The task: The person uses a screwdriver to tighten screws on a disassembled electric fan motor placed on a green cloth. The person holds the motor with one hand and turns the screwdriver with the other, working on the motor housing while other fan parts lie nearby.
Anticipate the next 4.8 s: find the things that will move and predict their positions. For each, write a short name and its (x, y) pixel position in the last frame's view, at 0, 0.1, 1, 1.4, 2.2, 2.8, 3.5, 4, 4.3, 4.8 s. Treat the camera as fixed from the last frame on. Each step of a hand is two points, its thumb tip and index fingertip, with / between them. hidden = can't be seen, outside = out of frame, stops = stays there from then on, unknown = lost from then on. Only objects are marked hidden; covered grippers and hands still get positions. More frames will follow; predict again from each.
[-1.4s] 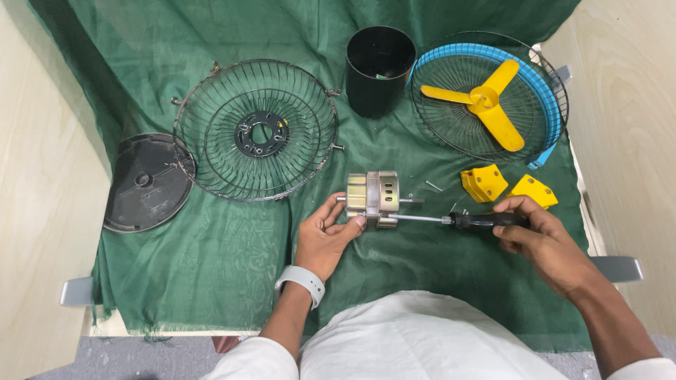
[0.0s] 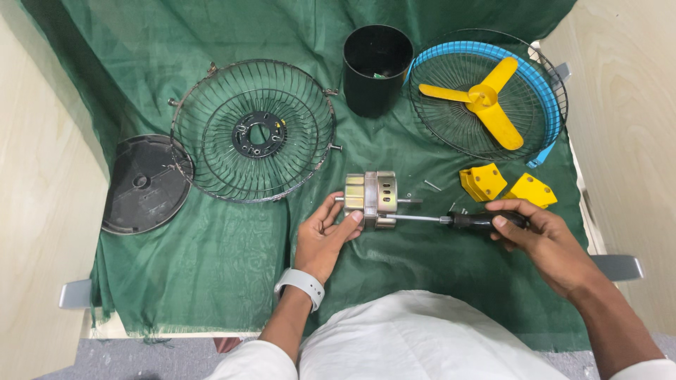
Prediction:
right hand: (496, 221)/(485, 213) (498, 222)/(486, 213) (490, 232)/(486, 217) (494, 221)/(482, 214) (494, 214)/(481, 217) (502, 222)/(499, 206) (498, 222)/(498, 206) (500, 219)/(500, 202) (499, 229)/(501, 211) (501, 229)/(502, 211)

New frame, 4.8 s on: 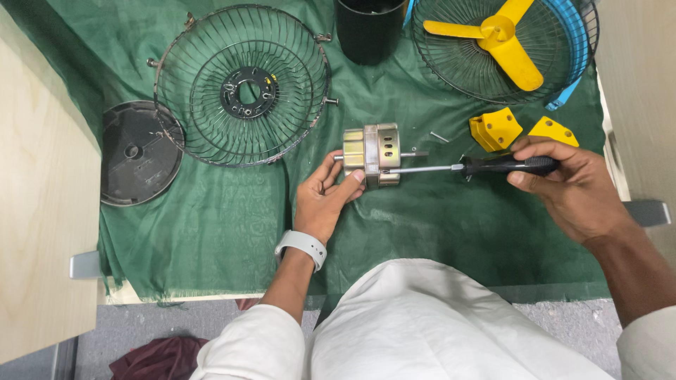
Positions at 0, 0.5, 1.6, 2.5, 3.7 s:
right hand: (515, 182)/(517, 162) (522, 176)/(521, 153) (521, 173)/(516, 146) (512, 146)/(495, 159) (502, 185)/(500, 165)

